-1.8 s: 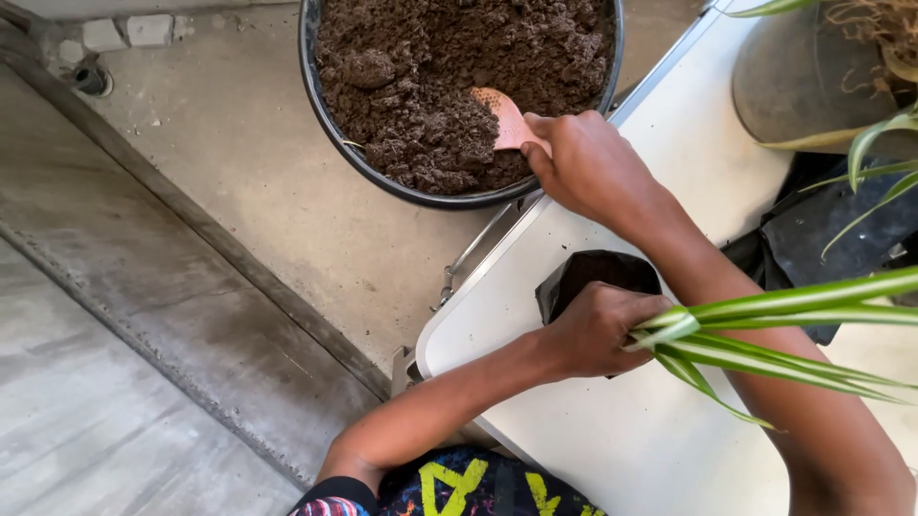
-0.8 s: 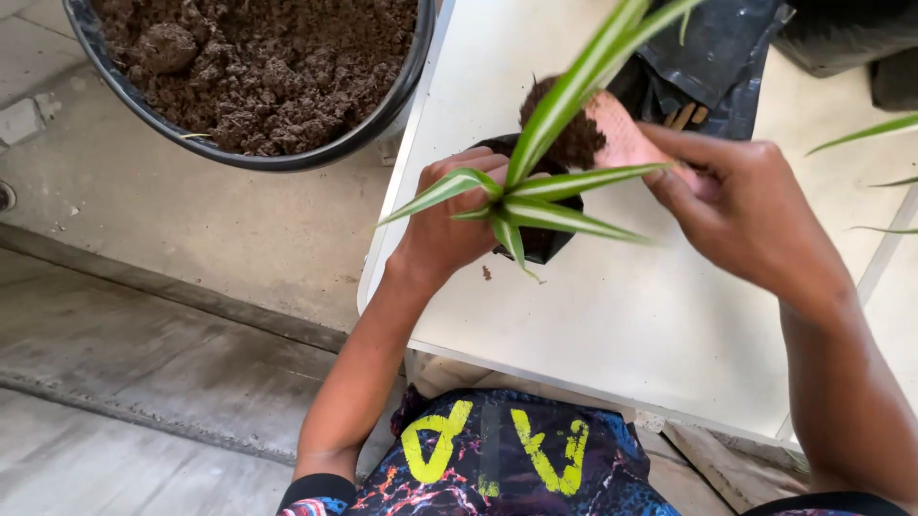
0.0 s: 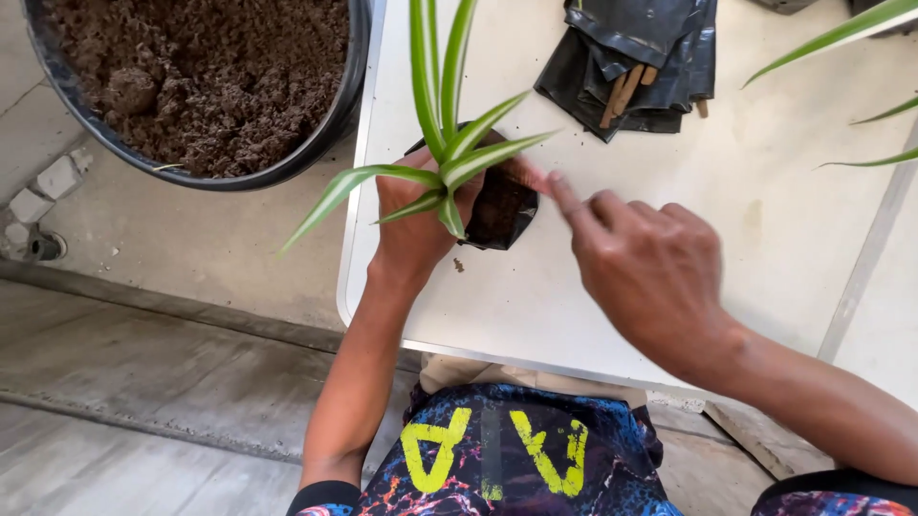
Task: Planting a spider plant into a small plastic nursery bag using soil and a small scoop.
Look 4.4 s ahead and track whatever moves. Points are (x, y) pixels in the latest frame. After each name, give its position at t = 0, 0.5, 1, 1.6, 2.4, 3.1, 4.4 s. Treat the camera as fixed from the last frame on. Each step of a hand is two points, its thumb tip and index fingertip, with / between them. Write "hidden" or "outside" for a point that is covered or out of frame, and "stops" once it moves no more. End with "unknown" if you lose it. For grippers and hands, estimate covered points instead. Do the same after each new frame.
pink plastic scoop: (528, 175) (551, 224) (538, 225) (531, 183) (524, 163) (540, 183) (517, 234)
small striped spider plant: (448, 172) (466, 180) (463, 169) (461, 176) (461, 182) (473, 186) (488, 148)
left hand: (484, 156)/(474, 168) (493, 158)/(489, 163) (490, 162)/(493, 148) (462, 165)/(463, 185) (506, 179)/(489, 162) (497, 172)/(494, 177) (539, 143)/(523, 162)
right hand: (586, 223)/(558, 168) (577, 242)/(568, 195) (589, 246)/(563, 202) (559, 196)/(574, 173) (575, 165)/(575, 186) (603, 170)/(615, 217) (572, 266)/(544, 222)

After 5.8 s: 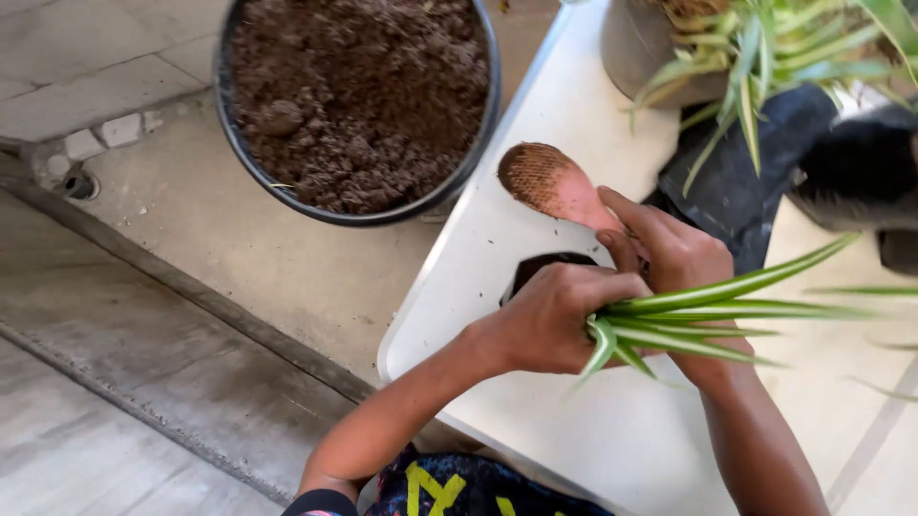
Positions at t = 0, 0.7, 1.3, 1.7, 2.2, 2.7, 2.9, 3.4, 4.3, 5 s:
pink plastic scoop: (577, 199) (420, 127) (405, 140) (456, 110) (608, 256) (615, 270) (608, 268) (608, 264) (584, 281) (617, 295)
small striped spider plant: (631, 318) (629, 335) (618, 330) (624, 337) (647, 381) (657, 385) (656, 388) (655, 388) (647, 380) (620, 330)
left hand: (653, 345)/(638, 315) (626, 326)/(633, 311) (621, 322)/(627, 310) (625, 322)/(633, 310) (677, 346)/(659, 342) (667, 334)/(670, 350) (682, 352)/(671, 356) (692, 361)/(670, 356) (672, 339)/(665, 354) (664, 332)/(668, 315)
right hand: (605, 233)/(602, 198) (435, 126)/(463, 149) (427, 140)/(420, 129) (477, 116)/(468, 93) (627, 275)/(626, 239) (648, 287)/(649, 278) (643, 284)/(642, 281) (625, 275)/(617, 243) (622, 272)/(608, 270) (641, 329)/(637, 295)

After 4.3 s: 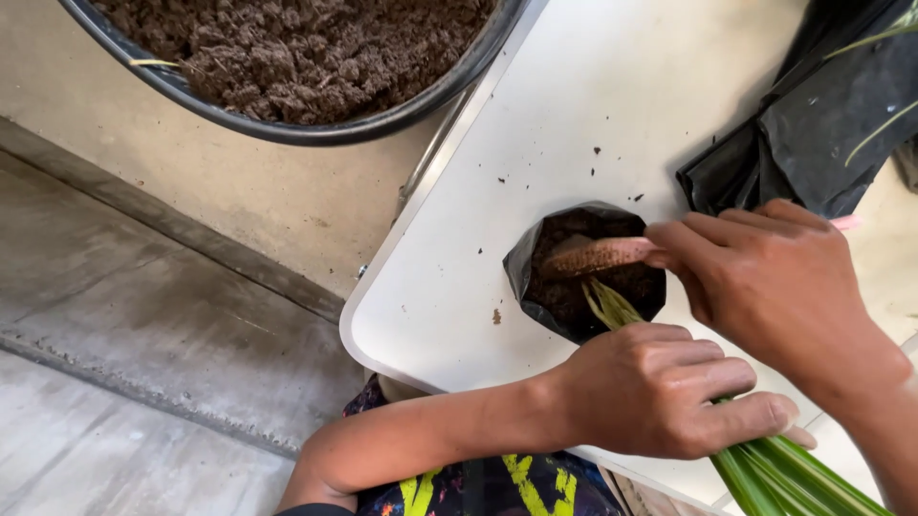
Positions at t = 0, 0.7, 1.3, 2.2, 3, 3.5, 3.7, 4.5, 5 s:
pink plastic scoop: (628, 252) (672, 273) (723, 294) (712, 398) (645, 389) (614, 366) (636, 383) (703, 374) (771, 340)
small striped spider plant: (732, 437) (750, 415) (773, 416) (816, 376) (846, 375) (853, 379) (882, 389) (861, 402) (655, 327)
left hand: (784, 394)/(760, 403) (823, 431)/(838, 408) (825, 421)/(836, 398) (861, 381)/(878, 371) (917, 402)/outside outside outside outside (662, 354)/(695, 233)
right hand: (685, 247)/(666, 243) (688, 319)/(687, 270) (719, 341)/(717, 324) (709, 419)/(688, 376) (642, 407)/(606, 357) (595, 354)/(588, 338) (628, 392)/(608, 336) (711, 392)/(688, 345) (741, 373)/(747, 347)

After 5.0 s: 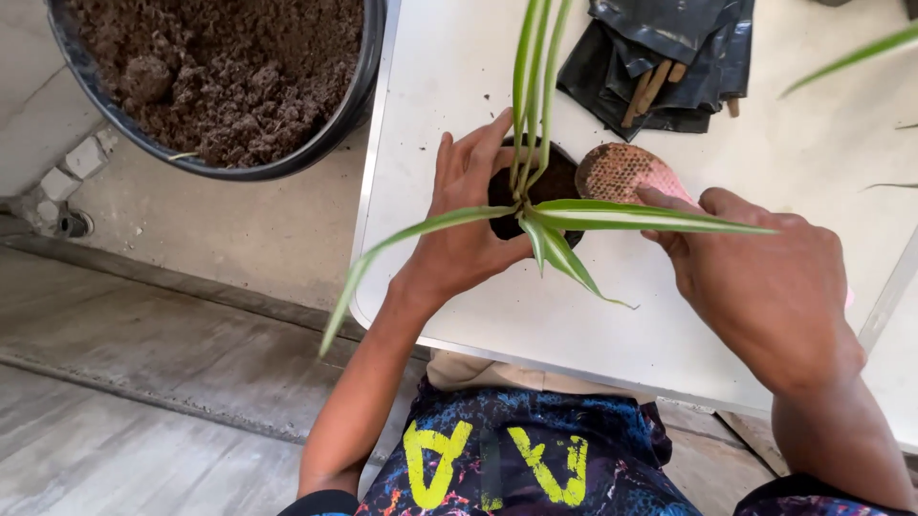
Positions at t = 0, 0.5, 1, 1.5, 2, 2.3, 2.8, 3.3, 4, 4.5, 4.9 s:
pink plastic scoop: (648, 183) (638, 196) (626, 193) (613, 186) (601, 148) stops
small striped spider plant: (531, 205) (516, 188) (523, 169) (517, 151) (577, 199) (577, 213) (576, 193) (545, 228) (561, 201) (547, 207) (589, 165)
left hand: (561, 231)/(508, 116) (554, 199)/(509, 143) (573, 171)/(572, 150) (549, 163)/(556, 150) (590, 198)/(587, 183) (593, 222)/(598, 177) (534, 245)/(502, 167) (537, 240)/(510, 170) (518, 206)/(516, 200) (521, 206)/(524, 197) (522, 209)/(522, 204)
right hand: (652, 228)/(657, 206) (638, 234)/(635, 191) (624, 235)/(623, 190) (620, 224)/(616, 186) (583, 226)/(592, 201) (554, 216)/(546, 193) (529, 194)/(520, 189) (546, 212)/(534, 209) (517, 201)/(516, 192) (510, 210)/(513, 199) (517, 153)/(554, 193)

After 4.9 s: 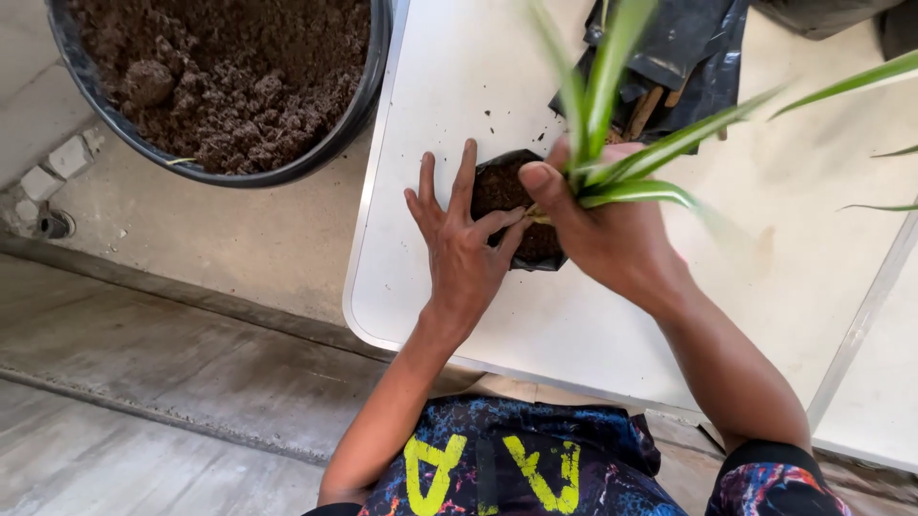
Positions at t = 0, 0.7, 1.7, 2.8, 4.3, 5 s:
small striped spider plant: (591, 181) (577, 199) (560, 195) (551, 184) (532, 213) (527, 206)
left hand: (522, 221)/(523, 216) (548, 211)/(543, 201) (528, 221)/(533, 204) (517, 219)/(535, 208) (524, 222)/(531, 208) (534, 221)/(525, 211)
right hand: (526, 168)/(559, 207) (510, 193)/(536, 223) (520, 240)/(537, 191) (543, 221)/(546, 151) unknown

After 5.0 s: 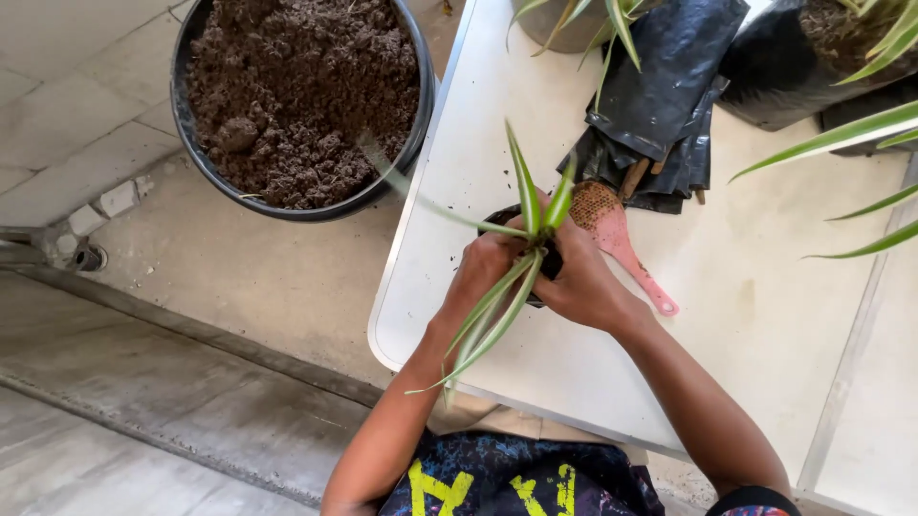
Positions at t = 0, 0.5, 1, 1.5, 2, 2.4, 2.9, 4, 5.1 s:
pink plastic scoop: (614, 235) (614, 235) (614, 235) (610, 230) (618, 264) (591, 253) (608, 289) (617, 278) (586, 221)
small striped spider plant: (536, 244) (577, 230) (562, 252) (538, 255) (537, 239) (536, 241) (536, 239) (541, 239) (518, 265)
left hand: (542, 258)/(534, 250) (546, 261)/(546, 240) (563, 240)/(557, 263) (571, 235)/(582, 258) (567, 237)/(589, 235) (580, 220)/(598, 208) (580, 213)/(597, 225) (562, 235)/(565, 241) (562, 238)/(571, 267)
right hand: (522, 260)/(525, 178) (543, 220)/(525, 188) (626, 265)/(634, 167) (616, 270)/(628, 234) (629, 296)/(633, 251) (620, 284)/(596, 246) (636, 330)/(626, 289) (640, 316)/(636, 279) (622, 280)/(604, 233)

